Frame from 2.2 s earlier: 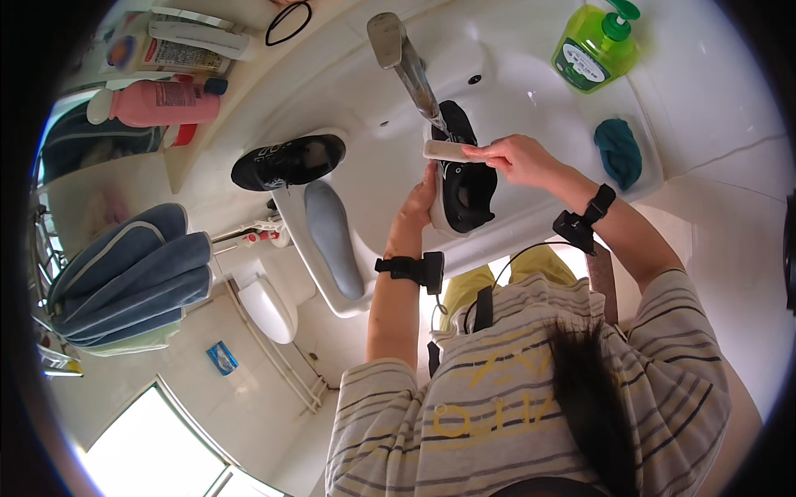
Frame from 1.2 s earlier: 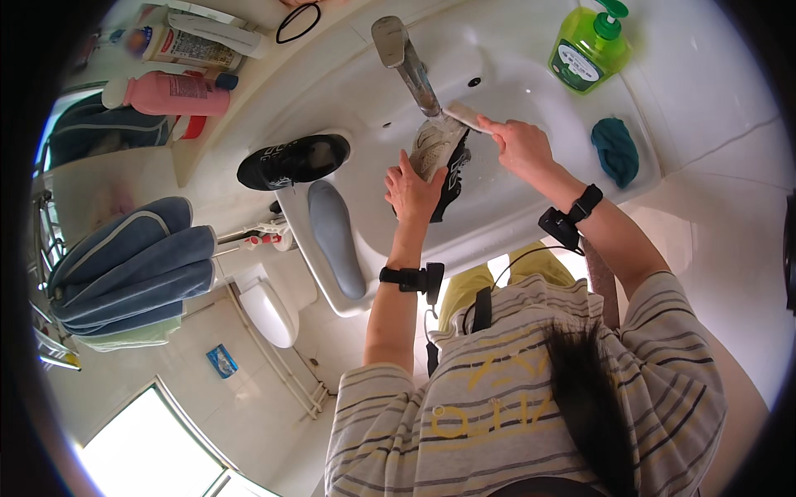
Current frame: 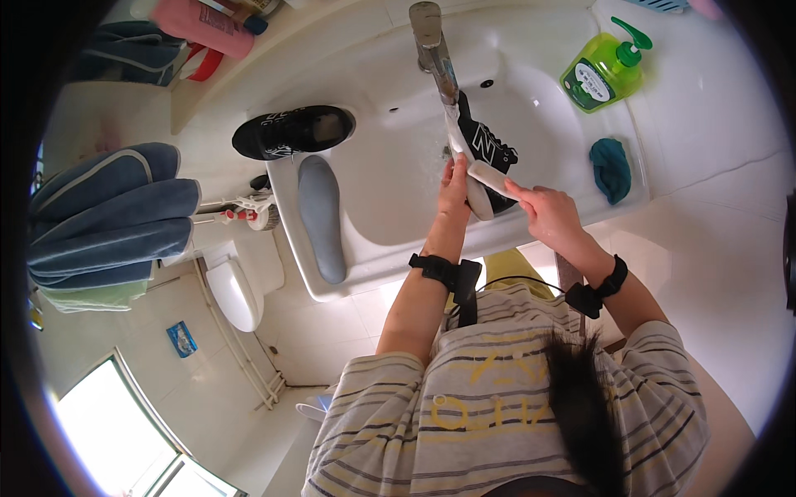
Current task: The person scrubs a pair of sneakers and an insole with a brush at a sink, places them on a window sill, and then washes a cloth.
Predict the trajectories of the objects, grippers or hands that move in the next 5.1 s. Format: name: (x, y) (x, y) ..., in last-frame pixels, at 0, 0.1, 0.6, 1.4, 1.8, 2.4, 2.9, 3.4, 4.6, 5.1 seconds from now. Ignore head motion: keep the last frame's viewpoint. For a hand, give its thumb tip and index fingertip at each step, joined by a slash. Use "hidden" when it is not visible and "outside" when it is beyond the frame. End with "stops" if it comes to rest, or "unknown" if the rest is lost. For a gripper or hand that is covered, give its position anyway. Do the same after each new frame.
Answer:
black sneaker with white sole: (480, 152) (481, 149) (419, 143) (430, 133) (451, 145) (452, 164) (435, 163) (442, 162) (347, 183) (294, 242)
white scrubbing brush: (494, 179) (475, 162) (482, 177) (479, 129) (506, 147) (521, 142) (498, 156) (456, 117) (403, 135) (318, 188)
grey insole with blue underside: (321, 217) (321, 217) (321, 217) (321, 217) (321, 217) (321, 217) (321, 217) (321, 217) (320, 205) (337, 237)
left hand: (456, 155)/(461, 154) (453, 157)/(464, 156) (410, 150)/(442, 138) (424, 146)/(448, 134) (450, 171)/(470, 163) (469, 176)/(460, 165) (450, 180)/(432, 168) (448, 191)/(437, 170) (335, 228)/(313, 205) (266, 280)/(254, 275)
right hand: (526, 204)/(508, 185) (513, 193)/(494, 171) (526, 200)/(495, 177) (512, 159)/(494, 136) (502, 135)/(492, 146) (544, 167)/(536, 142) (514, 169)/(504, 154) (471, 138)/(465, 114) (426, 158)/(416, 147) (336, 199)/(335, 190)

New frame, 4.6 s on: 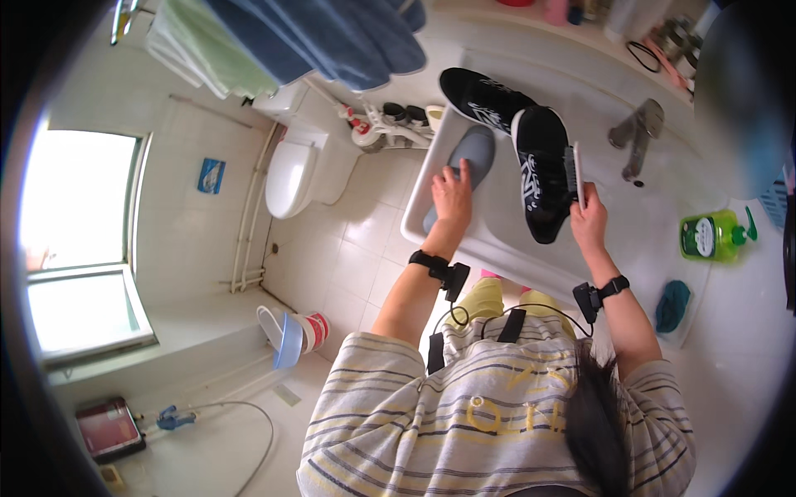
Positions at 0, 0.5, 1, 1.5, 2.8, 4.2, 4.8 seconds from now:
black sneaker with white sole: (542, 171) (457, 173) stops
white scrubbing brush: (576, 174) (479, 154) (560, 180) (626, 211) (631, 159) (585, 206) (564, 225)
grey insole with blue underside: hidden (285, 200) (638, 144) (672, 219) (637, 210) (651, 216) (606, 186)
grey insole with blue underside: (466, 168) (473, 202) (481, 250) (557, 269) (533, 254) (595, 206) (595, 206)
left hand: (459, 193)/(460, 163) (391, 182)/(384, 169) (493, 180)/(485, 176) (587, 202)/(586, 212) (555, 196)/(544, 196) (566, 219)/(564, 196) (548, 210)/(553, 214)
right hand: (577, 202)/(578, 189) (487, 174)/(490, 167) (563, 195)/(555, 201) (608, 222)/(607, 223) (644, 173)/(639, 155) (587, 227)/(589, 208) (569, 244)/(568, 226)

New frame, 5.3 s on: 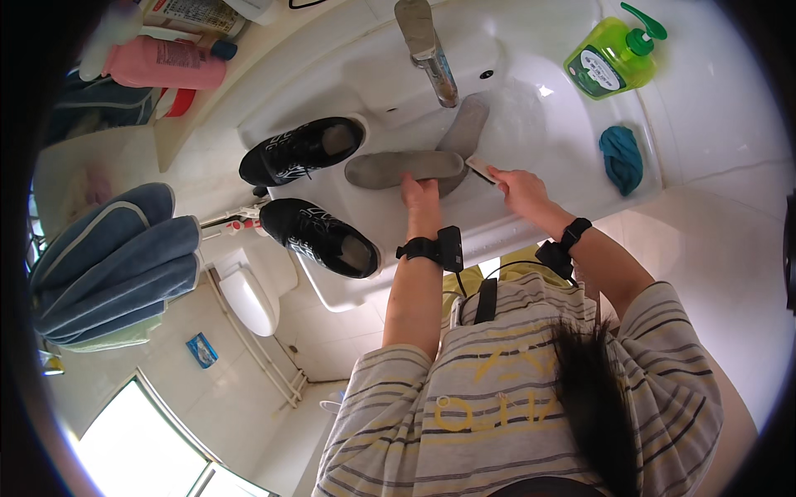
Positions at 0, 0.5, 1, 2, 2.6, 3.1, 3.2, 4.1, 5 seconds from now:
white scrubbing brush: (484, 171) (506, 146) (524, 133) (518, 148) (489, 170) (481, 179) (483, 171) (468, 182) (636, 141)
grey insole with blue underside: (404, 168) (470, 138) stops
grey insole with blue underside: (464, 134) (479, 168) (506, 147) (482, 171) (478, 146) (477, 145) (476, 144) (496, 149) (467, 152)
left hand: (401, 170)/(412, 159) (462, 174)/(441, 164) (487, 160)/(493, 149) (456, 177)/(462, 170) (444, 169)/(456, 172) (444, 166)/(461, 164) (448, 168)/(463, 167) (443, 174)/(452, 173) (415, 170)/(410, 167)
right hand: (504, 184)/(490, 168) (515, 165)/(511, 145) (533, 157)/(524, 138) (528, 159)/(515, 142) (505, 189)/(488, 171) (495, 200)/(478, 182) (500, 190)/(485, 171) (490, 200)/(472, 184) (641, 166)/(646, 148)

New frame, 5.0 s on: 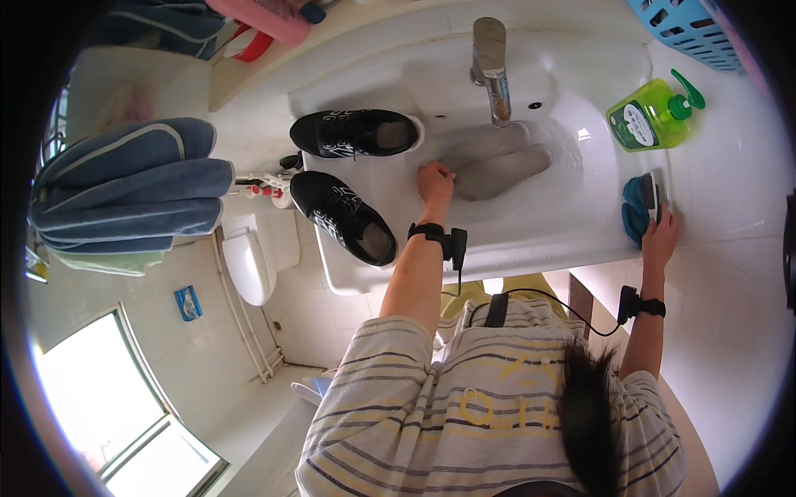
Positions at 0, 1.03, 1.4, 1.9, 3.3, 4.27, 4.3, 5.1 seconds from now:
black sneaker with white sole: (343, 217) (343, 217) (343, 217) (342, 216) (263, 348) (288, 379) (288, 379) (232, 370)
black sneaker with white sole: (356, 133) (356, 133) (356, 133) (356, 133) (418, 77) (395, 113) (388, 121) (198, 276)
white scrubbing brush: (657, 196) (662, 239) hidden hidden hidden hidden hidden hidden
grey insole with blue underside: (483, 144) (507, 178) (421, 176) (395, 170) (427, 154) (434, 145) (430, 150) (215, 263)
grey insole with blue underside: (500, 173) (519, 173) (421, 163) (370, 117) (436, 142) (441, 131) (437, 136) (190, 240)
left hand: (446, 178)/(442, 175) (481, 192)/(493, 179) (374, 225)/(359, 217) (356, 216)/(368, 212) (268, 366)/(265, 354) (296, 391)/(294, 385) (295, 391)/(294, 385) (238, 379)/(237, 370)
right hand: (656, 221)/(664, 204) (508, 179)/(518, 148) (413, 157)/(405, 139) (386, 146)/(388, 140) (434, 128)/(436, 127) (438, 116)/(434, 116) (433, 120)/(430, 121) (202, 255)/(205, 252)

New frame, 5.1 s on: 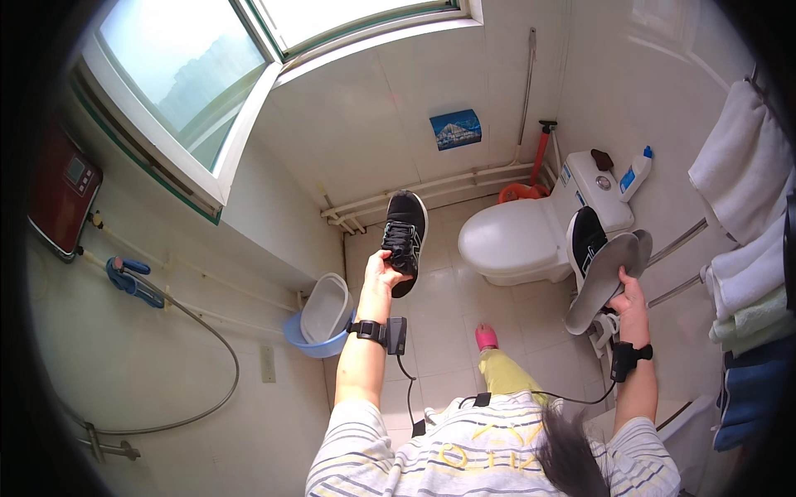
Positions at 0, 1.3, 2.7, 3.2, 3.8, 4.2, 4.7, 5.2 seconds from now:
black sneaker with white sole: (402, 240) (323, 27) stops
black sneaker with white sole: (586, 242) (362, 6) (354, 4) (354, 4) (354, 4) (354, 4) (354, 4) (354, 14)
grey insole with blue underside: (602, 281) (374, 20) (371, 34) (391, 4) (399, 4) (394, 10) (385, 10) (385, 10)
grey insole with blue underside: (638, 252) outside (381, 12) (423, 3) (432, 10) (430, 14) (403, 7) (403, 7)
left hand: (388, 250)/(399, 245) (316, 39)/(320, 32) (369, 46)/(369, 48) (391, 10)/(392, 11) (397, 15)/(391, 11) (400, 21)/(381, 15) (371, 18)/(373, 17) (323, 31)/(318, 52)
right hand: (618, 267)/(612, 262) (387, 8)/(385, 7) (383, 24)/(379, 30) outside (436, 3)/(438, 3) (436, 9)/(449, 4) (392, 10)/(392, 11) (361, 13)/(365, 25)

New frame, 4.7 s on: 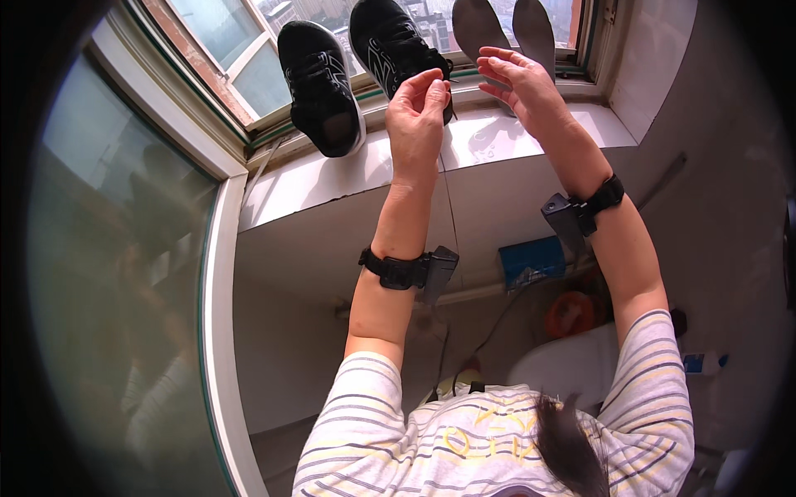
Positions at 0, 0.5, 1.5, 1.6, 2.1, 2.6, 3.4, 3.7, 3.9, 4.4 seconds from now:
black sneaker with white sole: (321, 87) (324, 82) (258, 136) (254, 137) (271, 124) (305, 99) (313, 101) stops
black sneaker with white sole: (396, 47) (393, 65) (370, 109) (368, 108) (356, 115) (371, 80) (371, 94) (379, 95) stops
left hand: (439, 82)/(441, 73) (314, 91)/(312, 124) (245, 159)/(247, 125) (244, 160)/(245, 128) (246, 159)/(245, 129) (266, 118)/(278, 97) (295, 105)/(310, 95) (293, 113)/(310, 109) (302, 118)/(315, 115) (307, 138)/(310, 126)
right hand: (488, 59)/(482, 54) (406, 48)/(411, 68) (394, 67)/(376, 51) (412, 58)/(381, 50) (394, 54)/(365, 51) (385, 58)/(376, 63) (398, 74)/(384, 83) (414, 81)/(397, 89) (436, 95)/(420, 100) (513, 72)/(552, 46)

